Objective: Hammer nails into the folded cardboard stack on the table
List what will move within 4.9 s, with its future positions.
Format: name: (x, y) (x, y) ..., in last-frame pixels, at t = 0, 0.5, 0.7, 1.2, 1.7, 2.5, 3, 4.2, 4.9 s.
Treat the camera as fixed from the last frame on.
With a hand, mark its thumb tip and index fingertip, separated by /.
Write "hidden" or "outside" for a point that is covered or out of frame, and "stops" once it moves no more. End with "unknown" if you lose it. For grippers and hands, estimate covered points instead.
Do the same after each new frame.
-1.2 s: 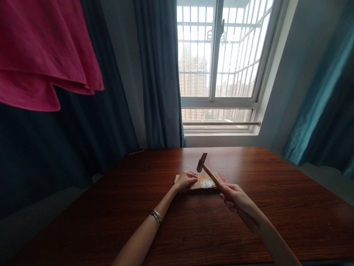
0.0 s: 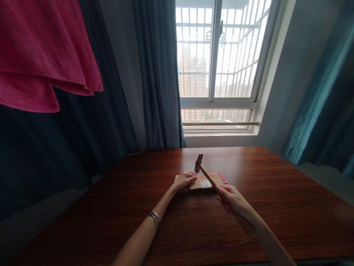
wooden-handled hammer: (213, 184) (209, 184) (209, 184) (208, 185) (208, 185) (232, 180) (253, 188) (249, 189) (249, 189)
left hand: (197, 177)/(198, 180) (199, 177)/(195, 184) (199, 177)/(194, 184) (198, 177)/(195, 182) (197, 177)/(196, 181) (176, 171)/(179, 167) (172, 171)/(175, 169) (173, 171)/(177, 169) (141, 169)/(139, 171)
right hand: (217, 185)/(219, 196) (211, 186)/(215, 196) (211, 185)/(215, 195) (211, 186)/(213, 197) (211, 186)/(213, 196) (232, 185)/(230, 181) (255, 195)/(256, 193) (253, 197)/(255, 196) (252, 197)/(254, 194)

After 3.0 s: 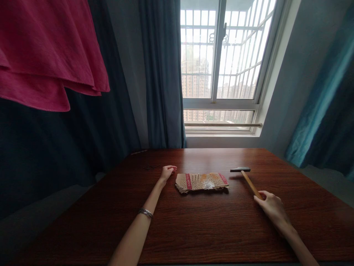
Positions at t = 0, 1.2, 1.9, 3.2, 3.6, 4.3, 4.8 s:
wooden-handled hammer: (254, 189) (250, 190) (251, 190) (251, 190) (251, 190) (256, 196) (256, 196)
small dark nail: hidden hidden hidden (146, 168) (166, 160) (200, 171) (203, 173)
left hand: (173, 170)/(177, 168) (175, 170)/(179, 169) (144, 167)/(141, 169) (150, 166)/(146, 166) (166, 160)/(167, 158) (201, 171)/(201, 171) (203, 173)/(203, 172)
right hand: (256, 196)/(257, 194) (254, 198)/(256, 197) (253, 198)/(255, 195) (254, 197)/(255, 194) (253, 196)/(255, 194) (224, 182)/(221, 182) (204, 175)/(202, 175)

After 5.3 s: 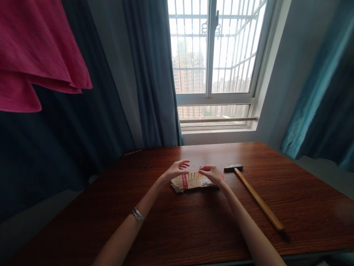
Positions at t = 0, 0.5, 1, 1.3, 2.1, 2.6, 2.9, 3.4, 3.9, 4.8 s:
small dark nail: (200, 168) (197, 172) stops
left hand: (189, 173)/(191, 163) (193, 181)/(193, 172) (194, 179)/(193, 176) (194, 179)/(195, 177) (194, 178)/(195, 177) (196, 176)/(195, 175) stops

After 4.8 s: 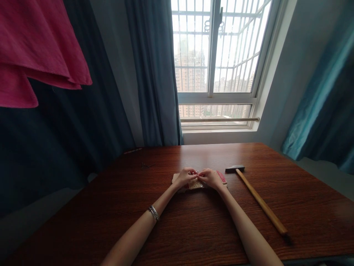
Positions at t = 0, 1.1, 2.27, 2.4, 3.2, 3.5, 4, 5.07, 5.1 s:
wooden-handled hammer: (254, 194) (253, 192) (226, 177) (221, 181) (217, 182) stops
right hand: (198, 177)/(198, 179) (241, 173)/(239, 170) (227, 179)/(228, 185) (222, 183)/(226, 190) (217, 184)/(221, 191) stops

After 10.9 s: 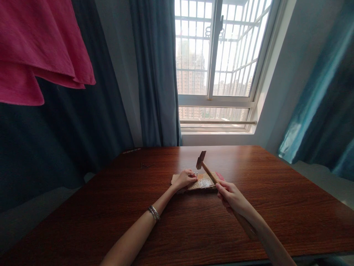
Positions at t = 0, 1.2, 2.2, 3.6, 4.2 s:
wooden-handled hammer: (215, 182) (212, 189) stops
right hand: (217, 185)/(218, 192) (214, 191)/(210, 193) stops

